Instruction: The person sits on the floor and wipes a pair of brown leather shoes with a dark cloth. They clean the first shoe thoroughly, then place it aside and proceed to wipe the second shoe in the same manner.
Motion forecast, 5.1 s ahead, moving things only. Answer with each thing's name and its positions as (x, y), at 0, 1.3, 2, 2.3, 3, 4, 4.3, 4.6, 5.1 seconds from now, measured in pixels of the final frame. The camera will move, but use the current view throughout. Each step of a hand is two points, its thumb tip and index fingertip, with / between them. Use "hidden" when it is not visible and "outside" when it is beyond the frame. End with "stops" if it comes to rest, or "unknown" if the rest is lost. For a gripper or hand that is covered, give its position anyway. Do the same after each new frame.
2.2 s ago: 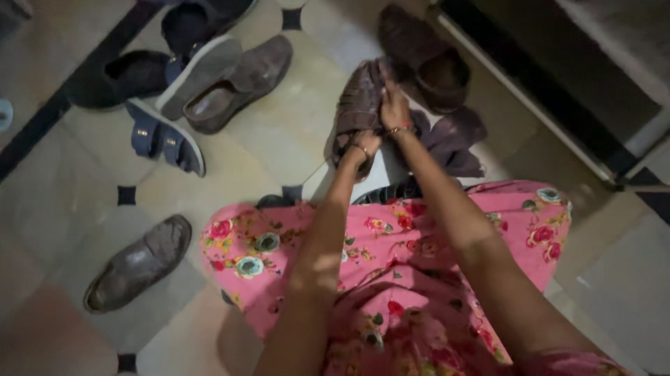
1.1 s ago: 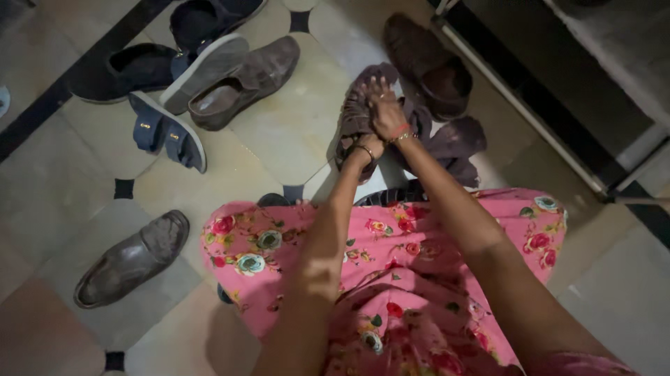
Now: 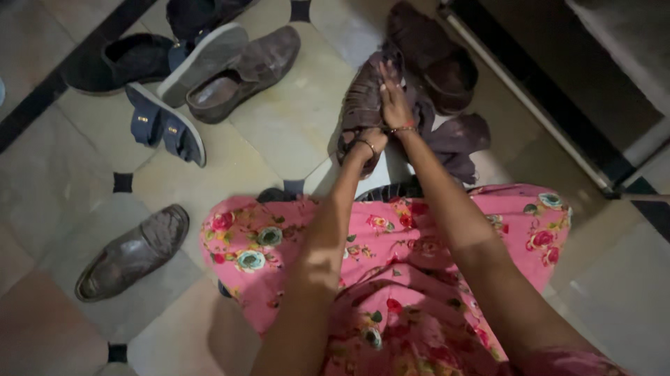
brown woven leather shoe: (362, 110) (375, 114) (374, 112) (398, 60) outside outside hidden hidden hidden
brown woven leather shoe: (432, 57) (454, 59) (451, 65) (483, 25) outside outside hidden hidden hidden
dark purple cloth: (440, 136) (451, 153) (451, 153) (451, 153) (451, 153) (451, 153) (451, 153) (451, 153) (436, 146)
left hand: (383, 137)/(383, 140) (384, 171)/(379, 140) (373, 155)/(362, 142) (390, 123)/(392, 102) outside outside outside outside (284, 98)/(281, 80)
right hand: (382, 88)/(382, 65) (459, 103)/(478, 68) (451, 89)/(465, 81) (472, 79)/(495, 71) outside outside outside outside (398, 133)/(408, 115)

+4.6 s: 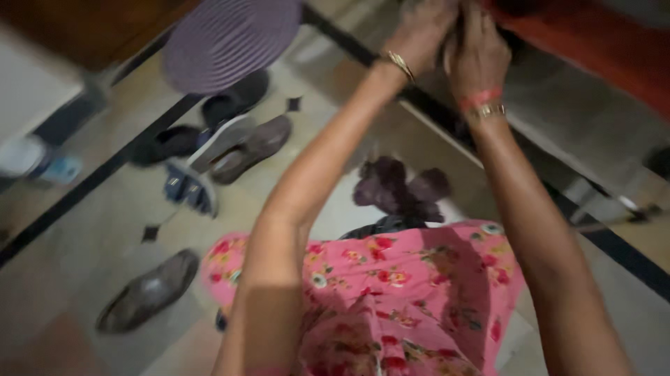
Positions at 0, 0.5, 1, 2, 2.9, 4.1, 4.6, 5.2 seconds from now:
dark purple cloth: (400, 191) (390, 181) (392, 178) (420, 162) (413, 160) (395, 154) (397, 137) (397, 153)
brown leather loafer: (252, 149) (252, 149) (251, 136) (350, 156) (345, 158) (343, 169) (344, 166) (344, 163)
left hand: (440, 37)/(458, 13) (270, 151)/(269, 138) (255, 153)/(254, 141) (366, 178)/(361, 163) (367, 172)/(364, 167) (368, 177)/(365, 171) (370, 176)/(365, 177) (365, 179)/(364, 182)
right hand: (458, 36)/(465, 12) (359, 173)/(367, 160) (361, 186)/(366, 165) (371, 139)/(373, 128) (360, 139)/(355, 134) (344, 142)/(337, 140) (338, 142)/(336, 143) (329, 163)/(327, 165)

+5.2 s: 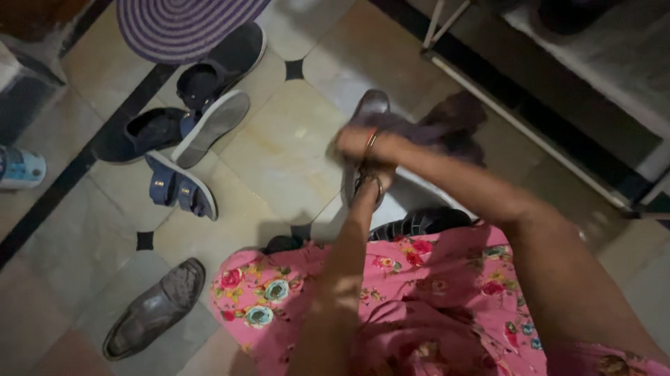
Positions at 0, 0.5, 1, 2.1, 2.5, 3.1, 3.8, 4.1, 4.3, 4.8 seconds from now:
dark purple cloth: (431, 134) (442, 144) (443, 138) (448, 171) (450, 171) (441, 178) (444, 176) (436, 179) (438, 172) (436, 171)
right hand: (346, 149)/(344, 150) (363, 154)/(352, 158) (363, 102)/(358, 99) (391, 119)/(386, 110) (397, 106)/(399, 95) (397, 131)/(403, 124) (391, 116)/(401, 110) (392, 138)/(401, 131) (390, 123)/(387, 112) (385, 125)/(373, 117)

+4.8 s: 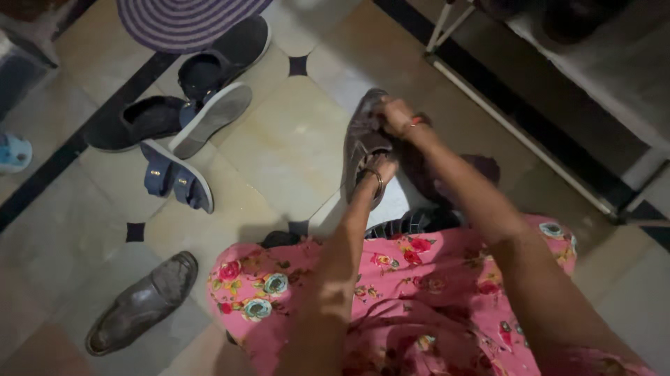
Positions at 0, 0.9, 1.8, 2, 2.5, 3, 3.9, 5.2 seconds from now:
brown leather loafer: (366, 146) (370, 142) (365, 144) (366, 144) (368, 143) (368, 138) (358, 133) (356, 133)
left hand: (394, 164)/(393, 165) (393, 164)/(393, 165) (400, 153)/(396, 150) (400, 152)/(397, 143) (400, 154)/(393, 138) (393, 157)/(386, 147) (371, 145)/(378, 145) (358, 135)/(364, 126)
right hand: (387, 120)/(375, 110) (393, 120)/(387, 115) (376, 139)/(366, 131) (378, 142)/(360, 133) (357, 135)/(348, 125) (369, 132)/(361, 124) (385, 135)/(391, 125) (381, 106)/(383, 90)

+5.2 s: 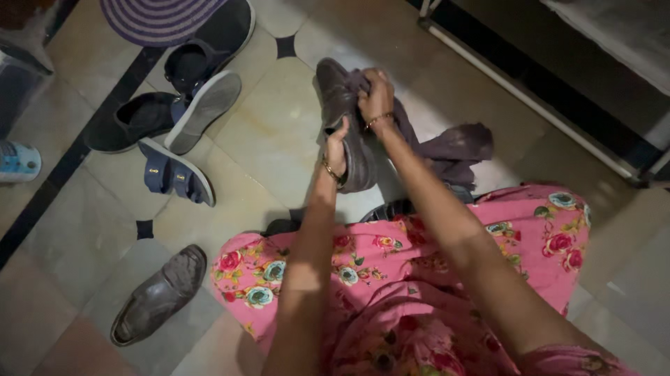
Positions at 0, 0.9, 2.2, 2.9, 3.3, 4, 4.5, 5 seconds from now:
dark purple cloth: (431, 148) (428, 163) (425, 162) (417, 169) (415, 161) (419, 165) (419, 160) (418, 157)
brown leather loafer: (343, 121) (337, 123) (338, 125) (332, 124) (332, 125) (326, 127) (329, 125) (325, 122)
left hand: (344, 123)/(351, 113) (322, 118)/(342, 117) (330, 118)/(339, 110) (314, 116)/(323, 111) (316, 117)/(330, 108) (322, 121)/(324, 120) (334, 118)/(330, 114) (327, 110)/(318, 115)
right hand: (364, 91)/(363, 75) (360, 160)/(357, 146) (348, 119)/(342, 110) (356, 191)/(346, 172) (345, 131)/(334, 118) (361, 186)/(358, 172) (360, 136)/(353, 125) (369, 171)/(359, 157)

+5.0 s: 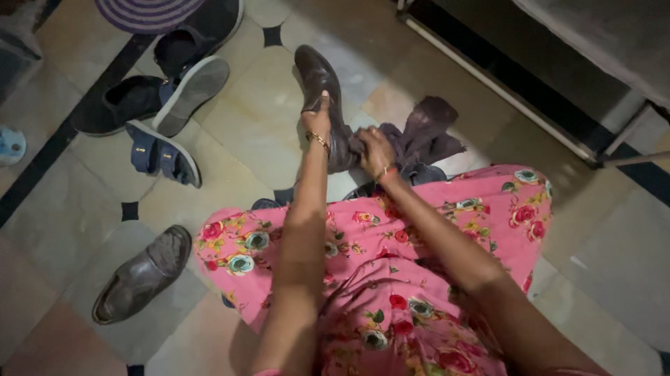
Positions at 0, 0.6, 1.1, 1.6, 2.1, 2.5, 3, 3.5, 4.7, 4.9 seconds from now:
dark purple cloth: (414, 138) (418, 139) (417, 140) (418, 139) (421, 140) (430, 137) (445, 96) (375, 72) (369, 85) (374, 82)
brown leather loafer: (325, 106) (326, 109) (326, 110) (326, 110) (330, 107) (342, 99) (343, 76) (325, 58) (326, 58) (330, 53)
left hand: (327, 93)/(319, 99) (327, 98)/(322, 99) (323, 98)/(318, 99) (321, 99)/(321, 100) (337, 104)/(327, 120) (351, 164)/(346, 146) (354, 63)/(357, 62) (307, 66)/(322, 49) (303, 54)/(323, 49) (311, 51)/(329, 43)
right hand: (366, 152)/(357, 138) (356, 132)/(353, 121) (364, 160)/(363, 148) (355, 131)/(352, 122) (368, 160)/(365, 145) (377, 147)/(378, 135) (379, 60)/(375, 36) (322, 65)/(318, 38) (327, 88)/(319, 77) (332, 67)/(333, 58)

